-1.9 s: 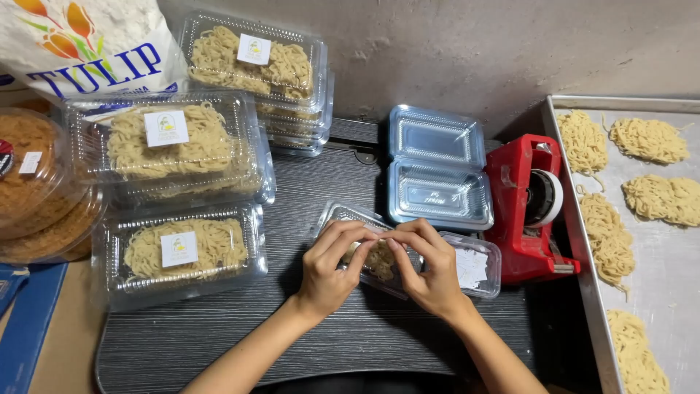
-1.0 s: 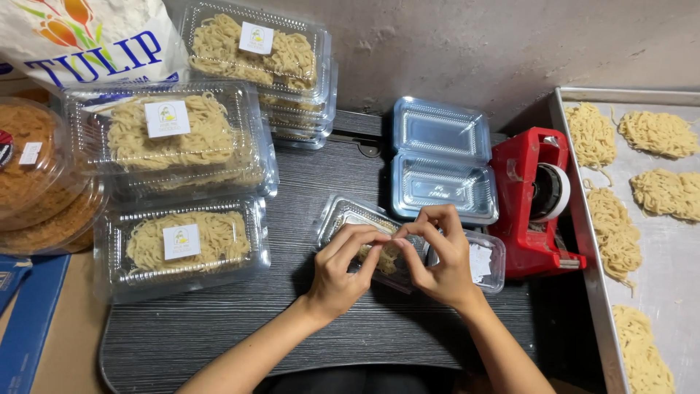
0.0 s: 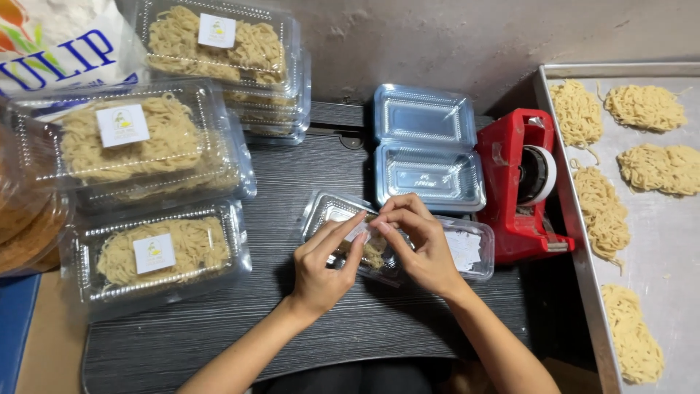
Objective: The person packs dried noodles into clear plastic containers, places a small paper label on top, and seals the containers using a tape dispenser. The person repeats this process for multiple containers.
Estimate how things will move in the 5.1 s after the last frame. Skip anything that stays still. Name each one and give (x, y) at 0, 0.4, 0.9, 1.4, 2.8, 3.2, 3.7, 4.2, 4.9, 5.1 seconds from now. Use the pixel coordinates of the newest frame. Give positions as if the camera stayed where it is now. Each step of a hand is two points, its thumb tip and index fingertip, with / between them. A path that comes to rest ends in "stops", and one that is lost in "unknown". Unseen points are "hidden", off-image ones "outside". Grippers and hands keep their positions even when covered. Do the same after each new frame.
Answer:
small white paper label: (358, 231) (361, 227) (357, 227) (360, 233) (365, 237) (366, 236) (358, 227) (358, 248) stops
left hand: (363, 234)/(368, 214) (365, 230)/(371, 214) (364, 230)/(365, 216) (366, 232)/(370, 222) (351, 239)/(359, 235) (356, 254)/(362, 247) (349, 236)/(355, 211) (346, 236)/(349, 222) (362, 254)/(365, 241) (363, 261)/(365, 243)
right hand: (377, 225)/(369, 224) (375, 223)/(374, 218) (372, 223)/(370, 222) (369, 227)/(372, 223) (372, 226)/(383, 186) (396, 209)/(402, 182) (380, 253)/(388, 221) (371, 281)/(368, 251) (353, 285)/(397, 250) (346, 291)/(395, 251)

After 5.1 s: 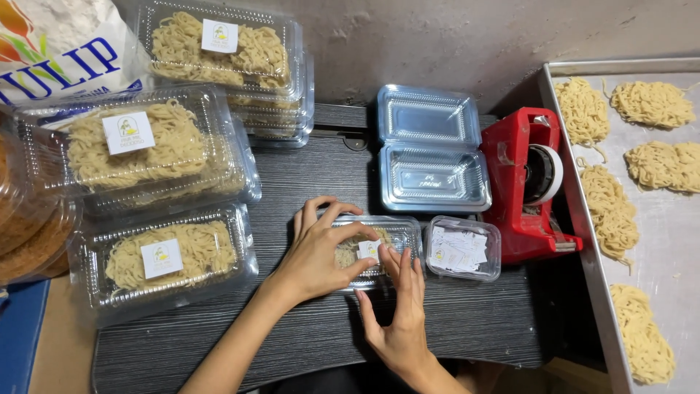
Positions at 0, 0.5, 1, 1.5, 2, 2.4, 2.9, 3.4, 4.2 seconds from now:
clear plastic container of noodles: (366, 252) (367, 251) (366, 251) (364, 251) (364, 252) (362, 252) (361, 251) (353, 275) (314, 285)
small white paper label: (370, 252) (372, 250) (370, 250) (366, 251) (367, 251) (366, 251) (367, 253) (357, 276) (302, 292)
left hand: (375, 262)/(376, 244) (368, 259)/(370, 243) (366, 255)/(370, 242) (356, 247)/(370, 244) (358, 252)/(368, 242) (353, 255)/(366, 244) (354, 254)/(366, 244) (365, 325)/(385, 248) (309, 347)/(308, 248)
right hand: (358, 292)/(407, 252) (374, 284)/(397, 250) (360, 286)/(381, 246) (359, 285)/(379, 247) (360, 284)/(379, 248) (360, 289)/(377, 262) (356, 292)/(379, 259) (352, 317)/(379, 272) (329, 329)/(347, 291)

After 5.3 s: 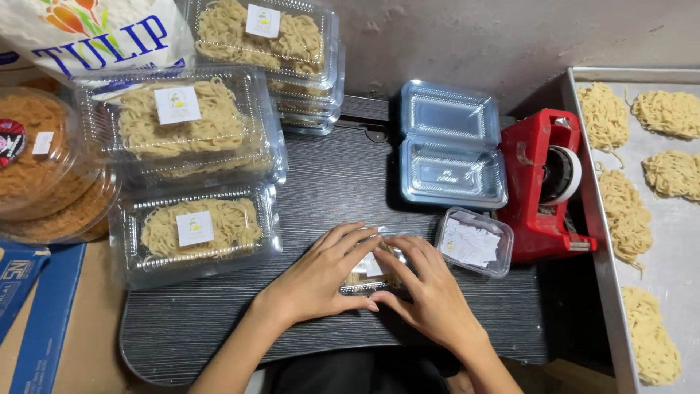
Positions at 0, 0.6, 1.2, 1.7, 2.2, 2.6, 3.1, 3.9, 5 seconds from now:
small white paper label: (367, 263) (365, 265) (367, 259) (366, 259) hidden hidden hidden (380, 262) (367, 232)
left hand: (377, 310)/(381, 240) (372, 312)/(378, 238) (368, 313)/(376, 239) (369, 315)/(377, 240) (370, 313)/(378, 238) (359, 310)/(363, 233) (395, 273)/(354, 239) (368, 280)/(370, 257) (354, 232)/(355, 230)
right hand: (368, 297)/(376, 249) (368, 275)/(376, 250) (374, 265)/(376, 265) (373, 263)/(373, 261) (379, 257)/(376, 257) (399, 243)/(397, 244) (419, 259)/(415, 253) (389, 272)/(383, 266) (371, 276)/(380, 263)

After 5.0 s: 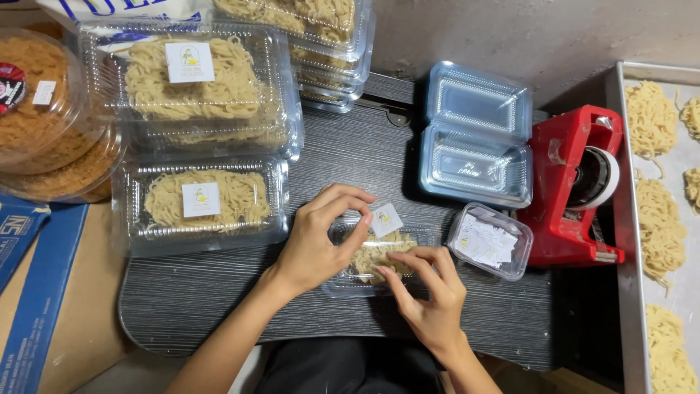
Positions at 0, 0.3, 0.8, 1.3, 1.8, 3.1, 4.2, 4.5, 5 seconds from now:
small white paper label: (384, 220) (384, 216) (388, 219) (386, 218) (399, 249) (396, 263) (388, 254) stops
left hand: (370, 219)/(370, 216) (366, 218)/(367, 219) (369, 225)/(369, 223) (368, 225)/(368, 224) (385, 249)/(382, 249) (391, 259)/(386, 265) (378, 250)/(375, 242) stops
right hand: (382, 266)/(393, 254) (375, 262)/(378, 252) (376, 264)/(376, 258) (379, 265)/(374, 262) (430, 248)/(420, 250) (405, 258)/(412, 248) (403, 249)/(420, 223) stops

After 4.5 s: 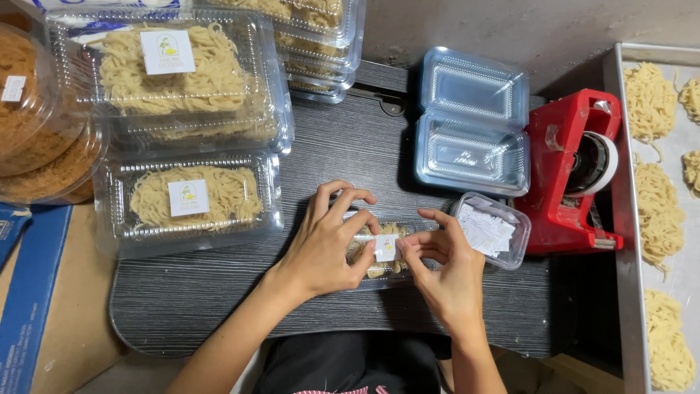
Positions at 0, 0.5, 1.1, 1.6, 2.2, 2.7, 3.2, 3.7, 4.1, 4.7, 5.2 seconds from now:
clear plastic container of noodles: (378, 253) (378, 253) (378, 253) (380, 252) (375, 266) (221, 210) (194, 206) (199, 202) stops
small white paper label: (385, 247) (385, 247) (386, 246) (388, 249) (384, 262) (223, 186) (193, 193) stops
left hand: (372, 245)/(372, 234) (372, 247)/(370, 233) (370, 247)/(370, 233) (400, 284)/(384, 226) (374, 313)/(394, 228) (224, 261)/(246, 194) (200, 260)/(179, 206) (156, 249)/(130, 217) (399, 284)/(397, 278) (422, 184)/(423, 149) (435, 185)/(427, 146)
right hand: (403, 243)/(417, 215) (398, 244)/(419, 216) (403, 246)/(422, 216) (419, 261)/(428, 250) (411, 300)/(416, 285) (257, 267)/(264, 232) (226, 251)/(236, 212) (284, 269)/(303, 222) (444, 267)/(443, 263) (454, 187)/(452, 176) (463, 174)/(456, 167)

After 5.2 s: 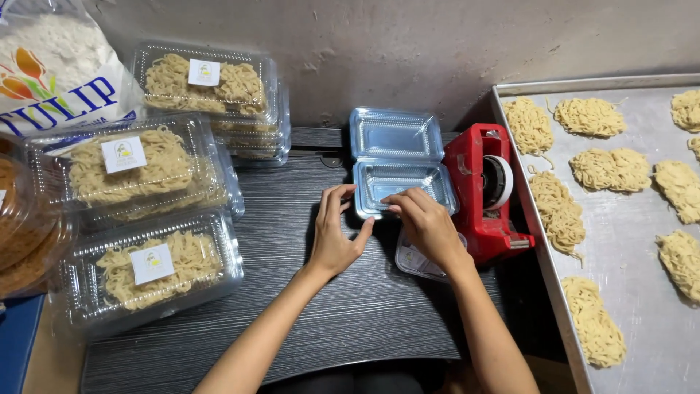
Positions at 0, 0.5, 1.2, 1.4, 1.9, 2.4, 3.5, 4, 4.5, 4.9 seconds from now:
empty clear clamshell container: (401, 164) (359, 181) (344, 176) (343, 178) (345, 177) (342, 175) (302, 182) (312, 212) (320, 264) (318, 275)
left hand: (370, 220)/(356, 189) (396, 257)/(365, 206) (369, 255)/(354, 212) (368, 256)/(355, 212) (368, 259)/(358, 214) (364, 252)/(351, 219) (321, 240)/(286, 211) (360, 274)/(297, 231) (274, 365)/(284, 287) outside/(295, 360)
right hand: (390, 206)/(384, 202) (428, 223)/(399, 216) (379, 236)/(367, 225) (381, 238)/(367, 226) (371, 250)/(368, 228) (373, 239)/(366, 232) (387, 216)/(379, 207) (348, 286)/(356, 210) (327, 322)/(306, 308) (313, 353)/(295, 319)

